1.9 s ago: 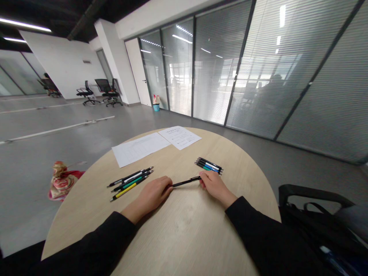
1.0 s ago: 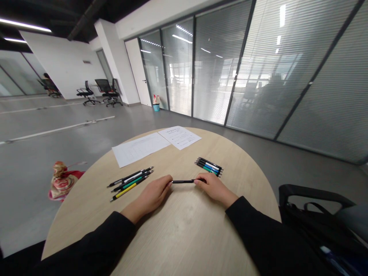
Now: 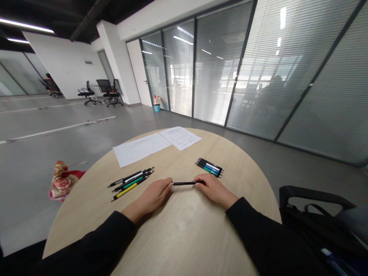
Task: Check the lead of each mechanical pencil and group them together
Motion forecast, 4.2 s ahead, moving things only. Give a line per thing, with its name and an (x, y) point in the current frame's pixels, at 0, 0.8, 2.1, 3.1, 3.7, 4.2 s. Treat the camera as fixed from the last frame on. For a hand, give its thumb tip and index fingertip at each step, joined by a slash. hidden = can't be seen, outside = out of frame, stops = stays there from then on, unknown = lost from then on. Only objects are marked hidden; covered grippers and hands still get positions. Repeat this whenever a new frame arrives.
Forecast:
left hand: (173, 184)/(169, 193) (174, 184)/(172, 187) (174, 185)/(173, 187) (174, 182)/(169, 192) (174, 182)/(173, 185) (173, 180)/(171, 188)

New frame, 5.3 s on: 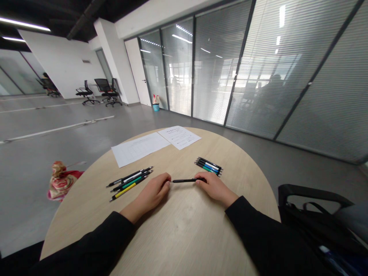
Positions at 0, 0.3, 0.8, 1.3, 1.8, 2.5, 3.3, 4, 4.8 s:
black mechanical pencil barrel: (187, 180) (187, 180) (188, 178) (189, 177) (188, 179) (188, 179) (192, 175) (193, 175) (189, 180)
left hand: (170, 182)/(170, 186) (168, 182)/(171, 183) (167, 180)/(167, 181) (167, 186)/(170, 186) (171, 184)/(170, 179) (170, 182)/(171, 183) (169, 182)/(171, 183) (163, 177)/(165, 179) (167, 180)/(170, 182)
right hand: (197, 181)/(193, 183) (197, 181)/(194, 182) (197, 180)/(194, 181) (198, 179)/(196, 181) (197, 181)/(194, 182) (197, 181)/(194, 182) (202, 175)/(198, 174) (201, 177)/(198, 176) (197, 182)/(196, 180)

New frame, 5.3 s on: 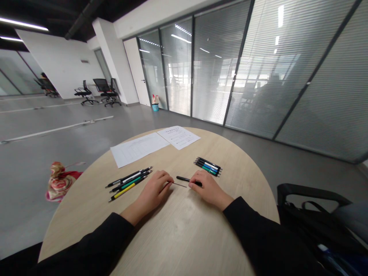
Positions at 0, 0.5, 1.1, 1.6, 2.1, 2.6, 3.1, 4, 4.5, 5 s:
left hand: (171, 182)/(173, 186) (171, 183)/(173, 186) (165, 180)/(165, 180) (164, 182)/(166, 183) (164, 183)/(166, 183) (164, 184)/(166, 184) (165, 184)/(166, 185) (168, 188)/(166, 177) (167, 189)/(168, 180) (162, 183)/(161, 188)
right hand: (190, 185)/(191, 187) (190, 184)/(191, 189) (197, 182)/(197, 186) (196, 185)/(196, 189) (196, 186)/(196, 189) (196, 186)/(196, 189) (196, 184)/(195, 188) (196, 182)/(195, 177) (196, 183)/(195, 178) (193, 186)/(196, 188)

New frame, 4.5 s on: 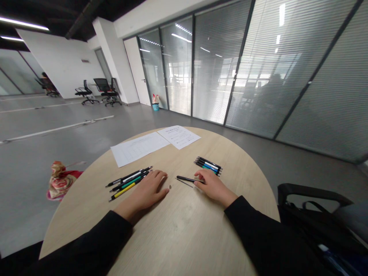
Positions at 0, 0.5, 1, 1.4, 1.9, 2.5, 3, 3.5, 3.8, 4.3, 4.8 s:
left hand: (167, 188)/(168, 180) (162, 183)/(162, 187) (158, 183)/(162, 186) (159, 182)/(162, 187) (161, 184)/(162, 187) (164, 181)/(165, 182) (165, 180)/(166, 182) (167, 181)/(168, 184) (168, 181)/(169, 184) (168, 182)/(170, 184) (171, 185)/(173, 187)
right hand: (196, 183)/(195, 178) (194, 186)/(196, 188) (194, 187)/(194, 189) (196, 185)/(195, 187) (196, 184)/(196, 187) (197, 187)/(196, 187) (198, 188)/(196, 189) (196, 188)/(194, 190) stops

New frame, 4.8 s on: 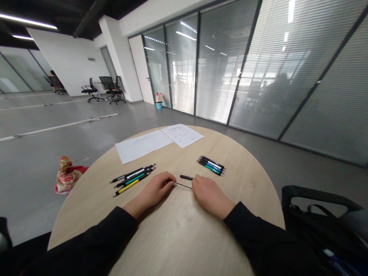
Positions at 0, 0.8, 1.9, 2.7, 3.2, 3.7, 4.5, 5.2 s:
thin lead refill: (183, 186) (178, 181) (169, 170) (174, 174) stops
left hand: (174, 182)/(176, 184) (172, 180)/(174, 182) (162, 171)/(164, 173) (166, 175)/(168, 176) (172, 178)/(173, 173) (168, 175)/(169, 176) (172, 178)/(171, 180) (171, 177)/(170, 181)
right hand: (197, 187)/(196, 188) (195, 182)/(194, 183) (200, 178)/(201, 178) (199, 179)/(198, 179) (197, 182)/(196, 182) stops

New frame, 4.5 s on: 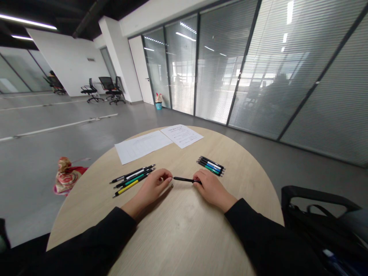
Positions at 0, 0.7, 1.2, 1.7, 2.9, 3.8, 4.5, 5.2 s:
small metal pencil tip cone: (172, 186) (172, 186) (172, 186) (172, 186) (172, 186) (173, 185) (171, 176) (172, 179)
left hand: (172, 179)/(171, 181) (171, 177)/(170, 182) (172, 177)/(169, 182) (171, 178)/(168, 182) (174, 180)/(171, 185) (173, 186)/(173, 189) (171, 177)/(170, 179) (173, 178)/(170, 186)

